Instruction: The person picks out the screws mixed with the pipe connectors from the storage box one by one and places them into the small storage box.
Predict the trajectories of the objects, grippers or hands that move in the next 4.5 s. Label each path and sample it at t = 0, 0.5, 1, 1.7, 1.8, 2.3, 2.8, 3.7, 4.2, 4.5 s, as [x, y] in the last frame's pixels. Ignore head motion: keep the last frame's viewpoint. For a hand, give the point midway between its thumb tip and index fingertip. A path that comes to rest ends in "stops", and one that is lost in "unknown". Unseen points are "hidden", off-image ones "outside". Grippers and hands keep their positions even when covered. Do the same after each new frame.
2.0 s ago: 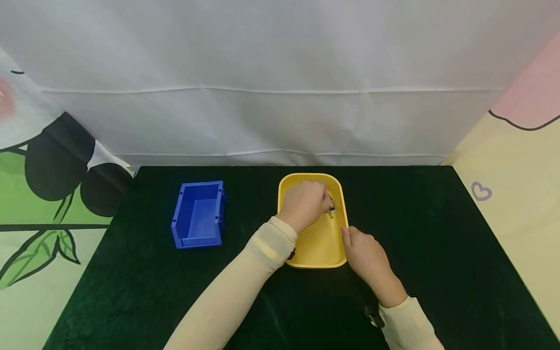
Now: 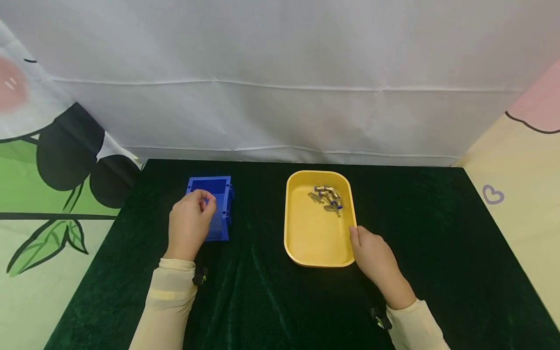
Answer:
left hand: [204, 199] [204, 201] [205, 210] [212, 207] [218, 205] [251, 204] [283, 199] [318, 195] [322, 194] [326, 190]

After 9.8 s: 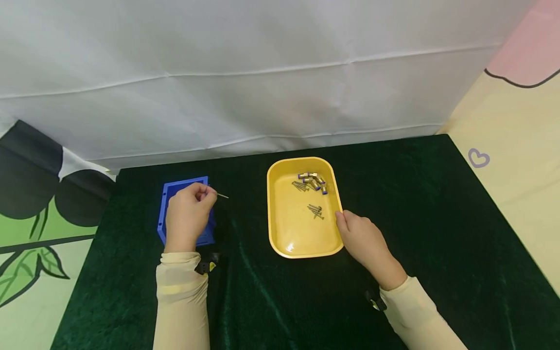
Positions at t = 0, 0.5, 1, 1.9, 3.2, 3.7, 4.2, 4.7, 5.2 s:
small silver screw: [222, 195] [215, 199] [208, 198] [193, 208] hidden hidden hidden hidden hidden
left hand: [207, 192] [199, 196] [191, 197] [175, 205] [288, 189] [317, 189] [311, 196] [311, 204] [313, 207]

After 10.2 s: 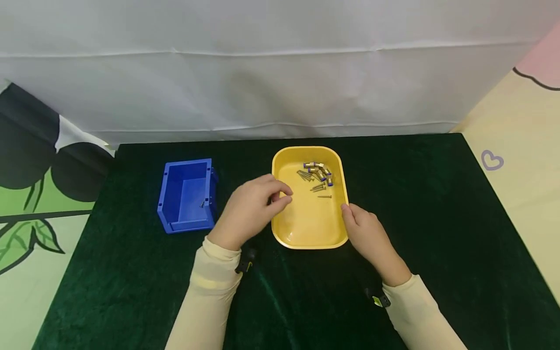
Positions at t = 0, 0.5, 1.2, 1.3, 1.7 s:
left hand: [281, 195] [307, 206] [323, 187] [324, 182] [323, 182]

